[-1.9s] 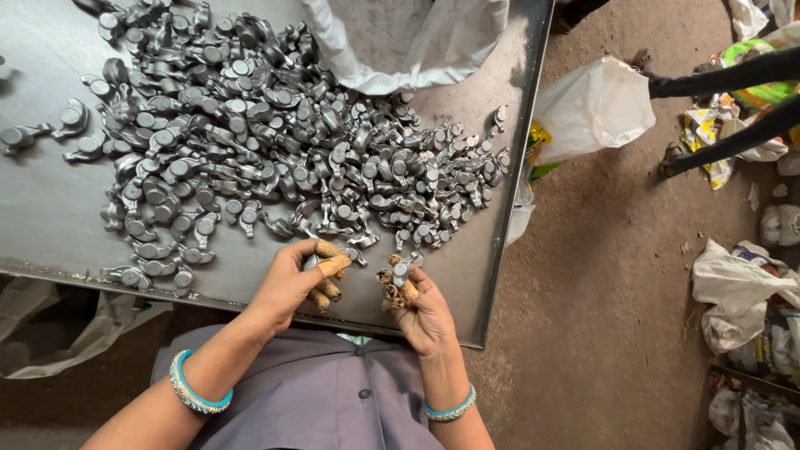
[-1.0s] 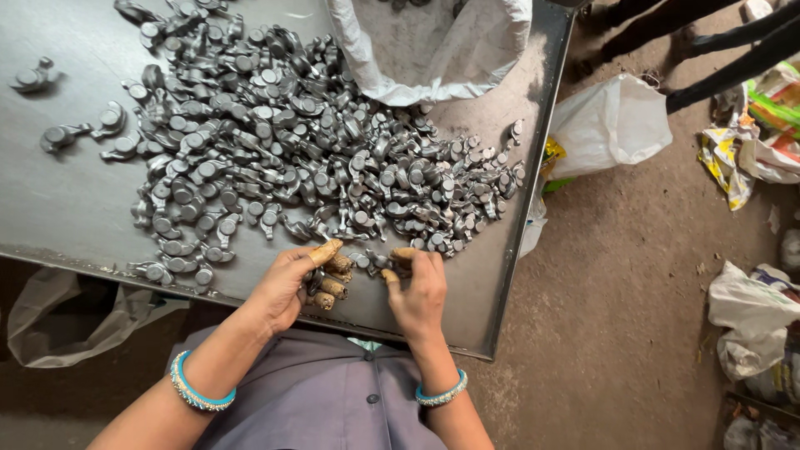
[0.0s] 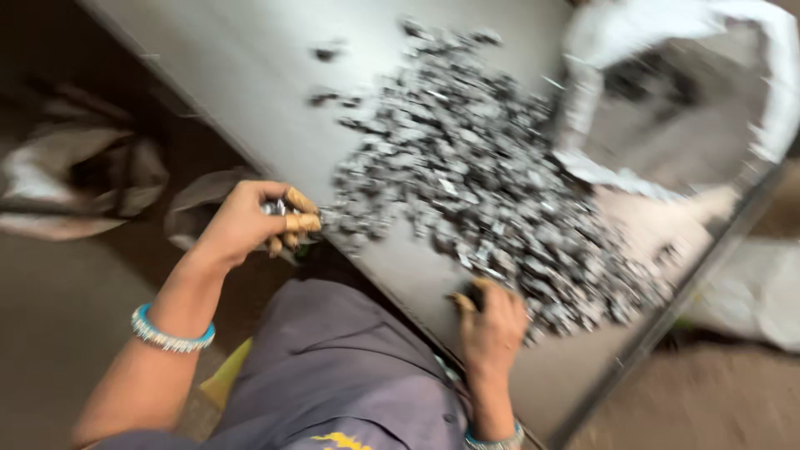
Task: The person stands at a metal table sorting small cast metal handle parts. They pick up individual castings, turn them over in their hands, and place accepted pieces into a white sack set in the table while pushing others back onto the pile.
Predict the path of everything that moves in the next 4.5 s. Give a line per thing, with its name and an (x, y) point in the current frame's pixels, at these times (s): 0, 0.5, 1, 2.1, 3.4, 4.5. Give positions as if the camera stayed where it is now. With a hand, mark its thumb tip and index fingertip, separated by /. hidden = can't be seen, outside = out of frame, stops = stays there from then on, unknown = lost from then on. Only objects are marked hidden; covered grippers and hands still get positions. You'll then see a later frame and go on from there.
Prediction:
small metal handle casting: (276, 207) (232, 144) hidden hidden hidden hidden
small metal handle casting: (475, 294) (506, 246) (476, 283) hidden hidden hidden
bunch of metal castings: (476, 271) (456, 263) (436, 254) (355, 162) (383, 255) (384, 198)
left hand: (321, 222)/(321, 215) (270, 129)/(276, 135) (477, 270)/(467, 269) (375, 174)/(401, 143) (443, 224)/(418, 269) (423, 215)/(437, 202)
right hand: (466, 295)/(482, 279) (509, 242)/(519, 231) (485, 298)/(493, 286) (444, 232)/(451, 217) (465, 278)/(465, 277) (463, 274)/(461, 257)

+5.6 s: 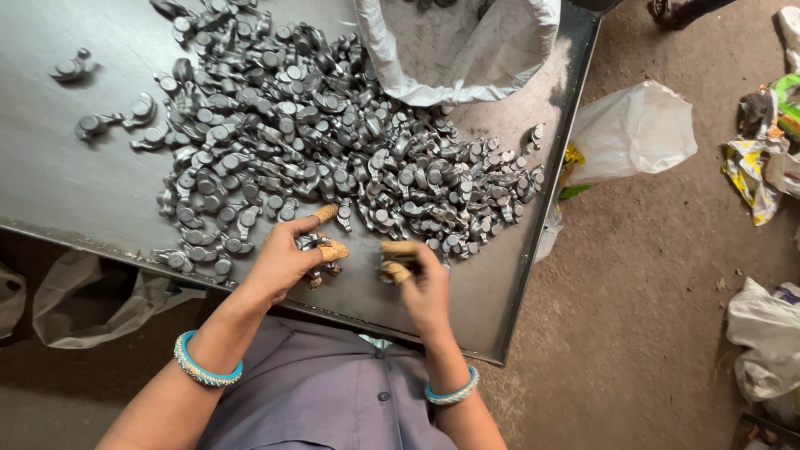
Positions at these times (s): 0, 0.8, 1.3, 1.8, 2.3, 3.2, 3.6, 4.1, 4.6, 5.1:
bunch of metal castings: (311, 243) (358, 298) outside hidden hidden hidden hidden hidden hidden hidden
small metal handle casting: hidden hidden (381, 231) (383, 261) (372, 281) hidden hidden hidden hidden hidden
small metal handle casting: hidden hidden hidden hidden (353, 223) (398, 265) (390, 273) hidden hidden hidden
small metal handle casting: hidden hidden hidden (376, 230) (376, 230) (376, 220) (362, 228) (361, 236) (385, 254) hidden
bunch of metal castings: hidden hidden hidden hidden hidden hidden hidden hidden (342, 276) (329, 250)
left hand: (343, 244)/(345, 207) (386, 256)/(402, 260) outside (383, 257)/(385, 242) (381, 247)/(384, 252) (375, 230)/(379, 215) (380, 236)/(395, 247) (340, 203)/(347, 203) (382, 230)/(396, 243) (357, 203)/(368, 223)
right hand: (387, 268)/(388, 247) (405, 272)/(406, 264) (376, 237)/(385, 217) (398, 269)/(393, 253) (395, 266)/(383, 267) (416, 272)/(414, 257) (406, 273)/(402, 261) (376, 251)/(378, 233) (410, 255)/(401, 255) (376, 245)/(385, 219)

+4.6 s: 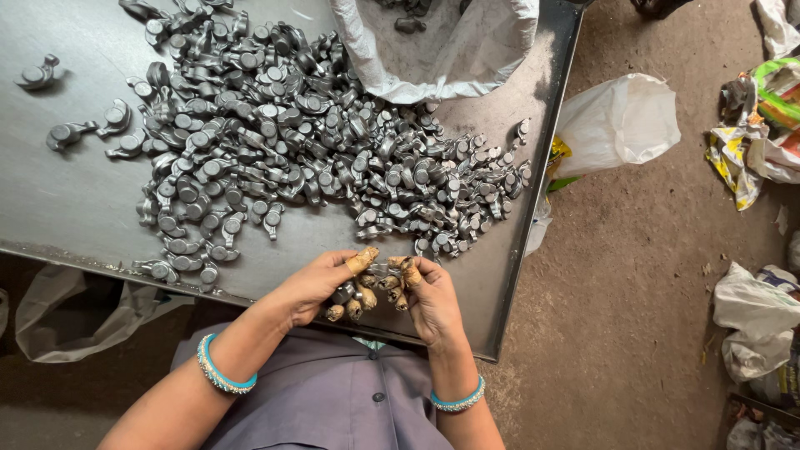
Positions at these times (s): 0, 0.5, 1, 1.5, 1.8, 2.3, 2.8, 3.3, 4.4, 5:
small metal handle casting: hidden hidden (378, 259) (405, 283) (355, 288) hidden hidden hidden hidden hidden
small metal handle casting: hidden hidden (380, 227) (379, 241) (379, 241) (371, 265) (405, 271) hidden hidden hidden
small metal handle casting: hidden hidden hidden hidden hidden (384, 237) (384, 237) (382, 231) (397, 265) hidden
bunch of metal castings: (342, 292) (328, 267) (332, 229) (335, 260) (345, 290) (299, 255) (319, 270) (333, 284) (348, 291) (402, 47)
left hand: (381, 245)/(395, 255) (355, 219)/(366, 238) (366, 230)/(370, 192) (368, 259)/(374, 236) (366, 234)/(385, 257) (318, 201)/(336, 220) (345, 236)/(366, 233) (364, 231)/(385, 248) (390, 248)/(402, 268) outside
right hand: (408, 265)/(400, 266) (375, 257)/(382, 230) (372, 271)/(389, 253) (422, 290)/(415, 261) (390, 278)/(399, 253) (366, 285)/(374, 258) (417, 273)/(407, 260) (387, 254)/(389, 236) (408, 260)/(406, 251) (415, 215)/(422, 198)

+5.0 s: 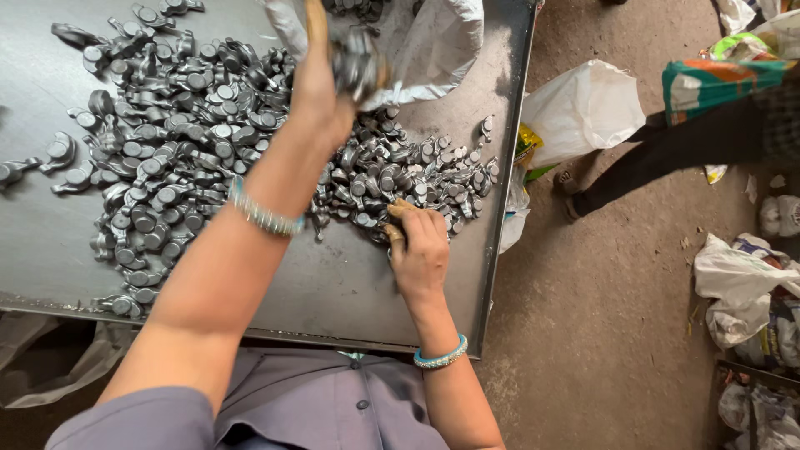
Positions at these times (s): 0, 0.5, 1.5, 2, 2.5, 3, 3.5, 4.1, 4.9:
small metal handle casting: (391, 221) (385, 253) (294, 299) hidden hidden hidden hidden hidden hidden
small metal handle casting: hidden (357, 271) (351, 271) (370, 278) (366, 284) (65, 286) hidden hidden hidden
small metal handle casting: hidden hidden (363, 245) (363, 245) (363, 245) (365, 251) (351, 260) (352, 258) (316, 263)
left hand: outside/(365, 15) (382, 245)/(377, 195) (337, 240)/(351, 255) (357, 287)/(356, 268) (369, 285)/(365, 283) (147, 251)/(145, 263) outside (204, 215)/(217, 211) (331, 230)/(342, 230)
right hand: (388, 226)/(393, 209) (396, 260)/(405, 247) (367, 293)/(363, 270) (380, 283)/(387, 263) (381, 292)/(382, 271) (376, 254)/(382, 236) (368, 258)/(370, 243) (366, 269)/(372, 255) (354, 260)/(354, 248)

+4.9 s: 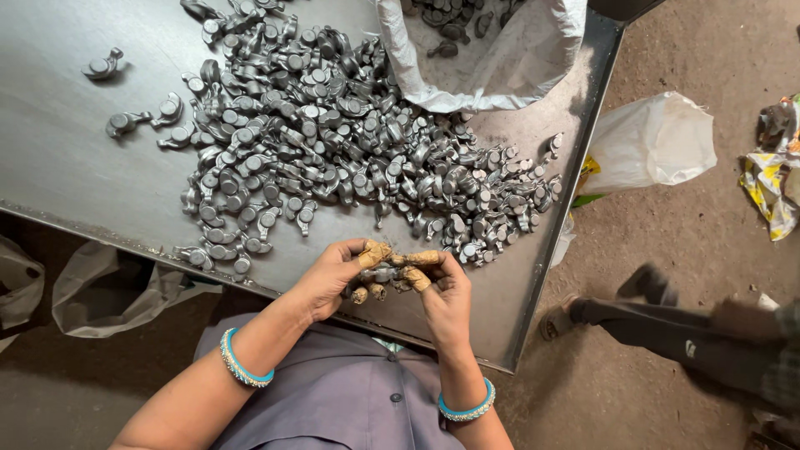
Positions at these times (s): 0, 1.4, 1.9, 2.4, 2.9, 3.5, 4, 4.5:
small metal handle casting: hidden (412, 246) (432, 280) (338, 292) hidden hidden hidden hidden
small metal handle casting: hidden hidden (378, 258) (378, 258) (382, 276) (421, 280) hidden hidden
bunch of metal castings: hidden hidden hidden hidden (319, 256) (382, 279) (361, 259) (338, 249)
left hand: (401, 239)/(410, 240) (4, 217)/outside (344, 198)/(346, 195) (370, 225)/(381, 258) (346, 209)/(359, 229) (407, 235)/(419, 254) (383, 215)/(399, 232) (367, 220)/(375, 219)
right hand: (410, 271)/(412, 258) (418, 254)/(428, 238) (438, 294)/(455, 264) (398, 281)/(396, 253) (392, 287)/(390, 266) (425, 285)/(419, 271) (411, 281)/(424, 256) (397, 270)/(409, 252)

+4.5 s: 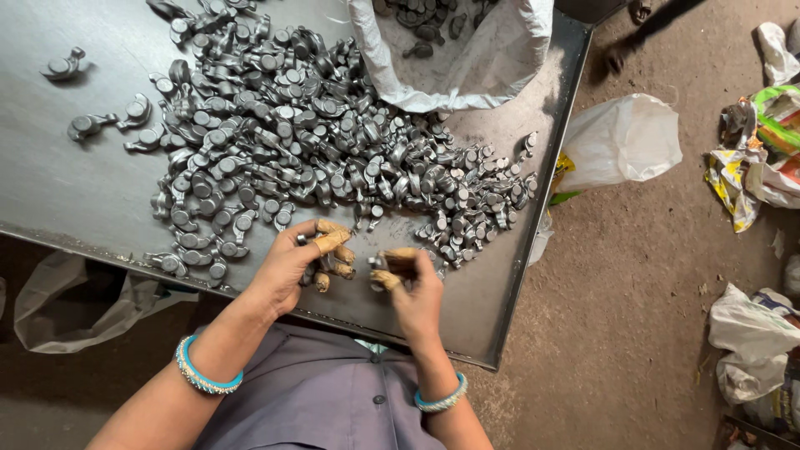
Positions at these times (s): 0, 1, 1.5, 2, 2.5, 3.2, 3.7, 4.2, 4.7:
bunch of metal castings: (319, 255) (337, 263) (338, 267) (396, 210) hidden hidden hidden hidden hidden
small metal handle casting: hidden hidden hidden (424, 282) (393, 281) (396, 277) hidden hidden hidden
small metal handle casting: hidden hidden hidden hidden hidden hidden hidden (362, 218) (380, 241)
left hand: (349, 224)/(357, 222) (353, 210)/(375, 224) (362, 235)/(374, 236) (433, 183)/(436, 186) unknown
right hand: (382, 274)/(393, 255) (394, 280)/(407, 260) (395, 280)/(400, 265) (425, 289)/(440, 266) (393, 292)/(404, 268) (405, 279)/(408, 266) (375, 240)/(391, 218) (395, 265)/(407, 246) (410, 271)/(417, 257)

